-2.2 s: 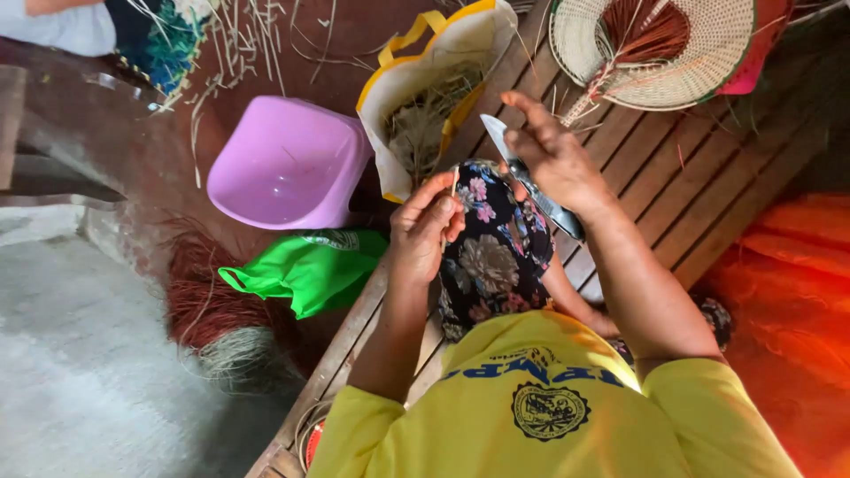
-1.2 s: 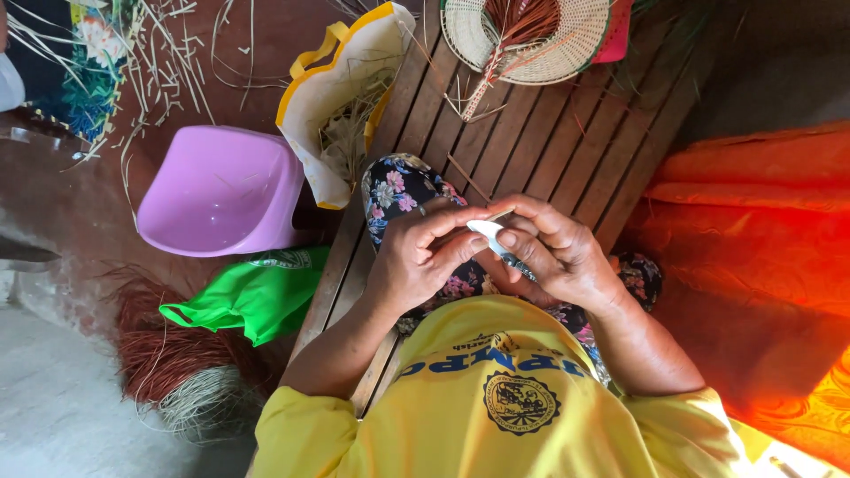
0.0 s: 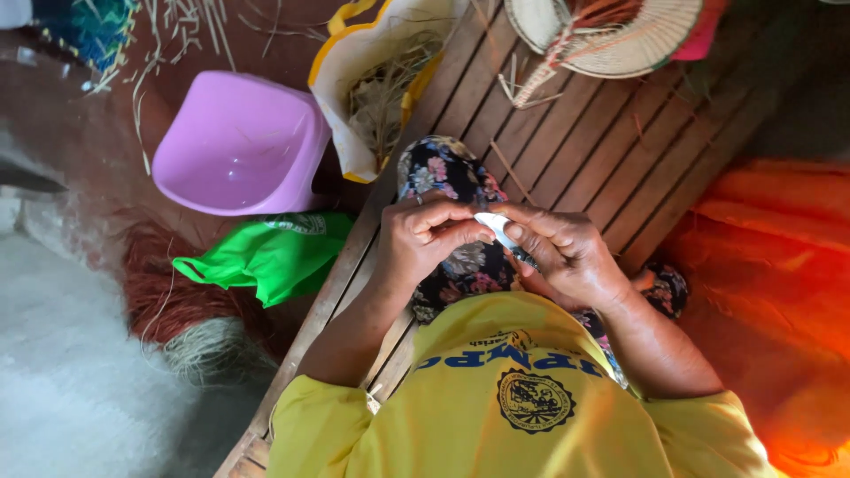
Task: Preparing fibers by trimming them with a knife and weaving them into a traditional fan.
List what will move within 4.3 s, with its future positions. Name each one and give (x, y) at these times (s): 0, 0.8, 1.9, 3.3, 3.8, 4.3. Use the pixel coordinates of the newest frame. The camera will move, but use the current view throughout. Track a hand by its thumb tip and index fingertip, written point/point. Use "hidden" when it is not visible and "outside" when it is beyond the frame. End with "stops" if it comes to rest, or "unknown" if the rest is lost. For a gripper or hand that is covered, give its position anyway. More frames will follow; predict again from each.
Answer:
small knife with dark handle: (514, 247) (424, 102) (646, 293) (583, 255) (606, 276) (613, 273)
thin fiber strip: (474, 219) hidden (638, 253) (552, 205) (592, 231) (566, 233)
left hand: (491, 226)/(478, 212) (305, 117)/(334, 107) (630, 284)/(657, 244) (539, 228)/(565, 191) (574, 250)/(592, 220) (574, 240)/(578, 229)
right hand: (509, 228)/(489, 206) (400, 64)/(402, 31) (650, 275)/(645, 234) (586, 240)/(592, 174) (603, 260)/(598, 222) (618, 256)/(604, 227)

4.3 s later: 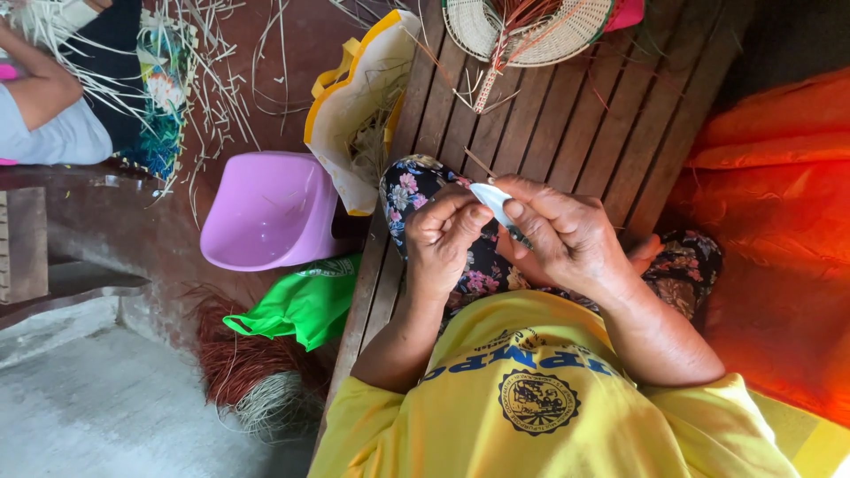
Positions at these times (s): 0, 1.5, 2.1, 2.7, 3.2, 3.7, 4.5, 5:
small knife with dark handle: (513, 226) (501, 215) (485, 239) (490, 240) (480, 238) (395, 139) (454, 234) (459, 234)
thin fiber strip: (478, 203) (469, 195) (466, 204) (458, 217) (450, 216) (382, 208) (434, 208) (434, 220)
left hand: (485, 207)/(490, 197) (460, 202)/(473, 191) (465, 233)/(471, 197) (467, 227)/(471, 214) (469, 223)/(463, 219) (381, 228)/(379, 197) (438, 231)/(442, 202) (441, 232)/(445, 215)
right hand: (513, 208)/(491, 185) (502, 195)/(483, 170) (485, 225)/(464, 190) (488, 222)/(468, 199) (480, 220)/(459, 200) (382, 125)/(388, 59) (453, 220)/(429, 192) (459, 220)/(435, 198)

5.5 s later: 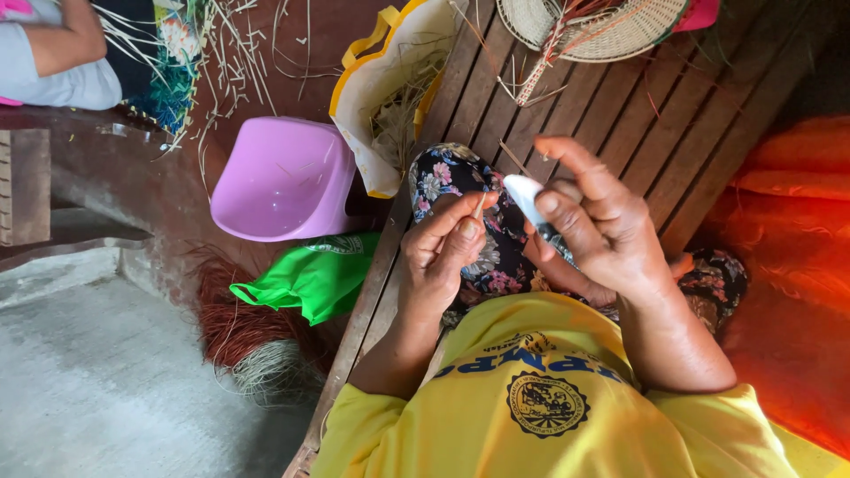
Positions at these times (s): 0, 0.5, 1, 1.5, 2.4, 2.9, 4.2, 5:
small knife with dark handle: (543, 226) (507, 247) (523, 234) (528, 251) (549, 241) (535, 256) (527, 254) (525, 248)
thin fiber strip: (478, 208) (485, 215) (485, 220) (488, 222) (500, 217) (510, 222) (504, 229) hidden
left hand: (475, 222)/(491, 200) (487, 237)/(493, 209) (488, 226)/(493, 214) (486, 227)/(499, 205) (496, 229)/(501, 211) (496, 243)/(517, 216) (502, 250)/(514, 221) (503, 242)/(507, 218)
right hand: (545, 206)/(530, 148) (508, 234)/(484, 203) (527, 217)/(504, 194) (529, 241)/(508, 189) (551, 222)/(526, 198) (531, 240)/(511, 211) (525, 242)/(506, 217) (523, 235)/(504, 220)

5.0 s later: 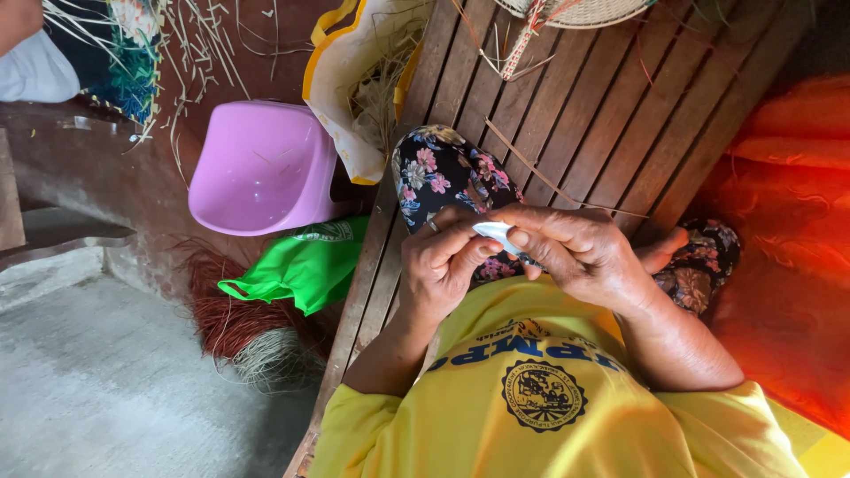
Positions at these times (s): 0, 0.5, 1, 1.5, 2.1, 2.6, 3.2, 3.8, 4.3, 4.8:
small knife with dark handle: (515, 252) (511, 251) (482, 181) (504, 221) (521, 259) (533, 264) (536, 263) (550, 255) (536, 256) (535, 249)
thin fiber strip: hidden hidden hidden (429, 206) (489, 244) (495, 237) (503, 228) (498, 227) (508, 222) hidden
left hand: (492, 242)/(495, 216) (493, 246)/(492, 218) (405, 220)/(406, 198) (434, 223)/(439, 186) (489, 255)/(501, 223) (495, 249)/(499, 225) (500, 259)/(514, 228) (498, 241)/(517, 205) (497, 241)/(505, 212) (499, 237)/(508, 210)
right hand: (513, 238)/(491, 222) (513, 238)/(489, 218) (489, 160)/(460, 134) (503, 199)/(487, 163) (517, 240)/(496, 215) (537, 244)/(513, 225) (536, 246)/(509, 220) (557, 239)/(543, 191) (534, 238)/(513, 209) (535, 232)/(516, 200)

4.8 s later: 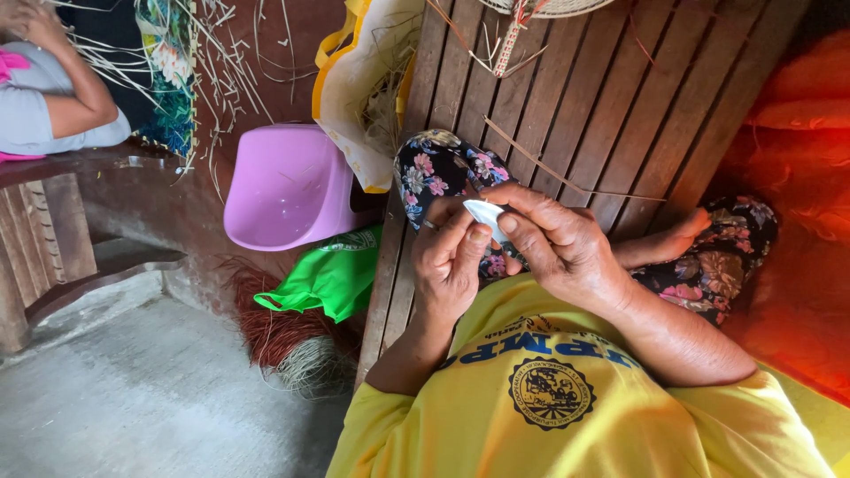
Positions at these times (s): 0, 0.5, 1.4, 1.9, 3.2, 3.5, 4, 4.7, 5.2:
small knife with dark handle: (505, 239) (507, 241) (585, 209) (510, 244) (521, 247) (552, 229) (512, 242) stops
thin fiber strip: hidden hidden (468, 189) (485, 217) hidden (479, 199) (489, 208) hidden hidden
left hand: (478, 231)/(485, 203) (478, 230)/(480, 206) (470, 208)/(481, 172) (486, 222)/(498, 193) (494, 228)/(499, 216) (480, 211)/(489, 195) (490, 230)/(504, 196) (492, 228)/(504, 198) (493, 224)/(503, 195)
right hand: (504, 222)/(482, 193) (507, 223)/(482, 198) (601, 165)/(598, 133) (513, 228)/(495, 190) (521, 226)/(503, 207) (553, 204)/(535, 175) (514, 230)/(497, 184) (516, 223)/(492, 190) (519, 226)/(500, 196)

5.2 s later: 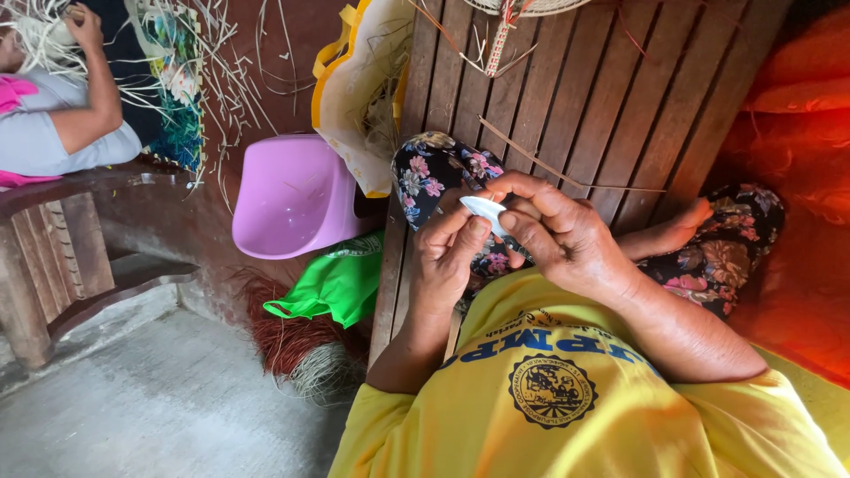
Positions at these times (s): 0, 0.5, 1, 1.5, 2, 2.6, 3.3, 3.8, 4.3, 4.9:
small knife with dark handle: (506, 234) (558, 204) (516, 236) (519, 237) (514, 237) (578, 209) (514, 240) (518, 231) (627, 122) (590, 129)
thin fiber strip: hidden (482, 203) (478, 212) hidden hidden (481, 203) (486, 223) (489, 213) (481, 217) hidden
left hand: (484, 220)/(492, 191) (480, 218)/(492, 197) (475, 219)/(493, 199) (484, 223)/(494, 202) (481, 224)/(489, 205) (481, 215)/(490, 194) (490, 235)/(504, 196) (494, 217)/(501, 194) (479, 221)/(487, 217) (427, 187)/(424, 179)
right hand: (506, 220)/(487, 192) (556, 179)/(541, 143) (519, 224)/(492, 196) (519, 225)/(491, 203) (513, 226)/(488, 198) (570, 178)/(556, 136) (516, 228)/(500, 176) (518, 221)/(497, 182) (632, 117)/(623, 92) (574, 127)/(578, 102)

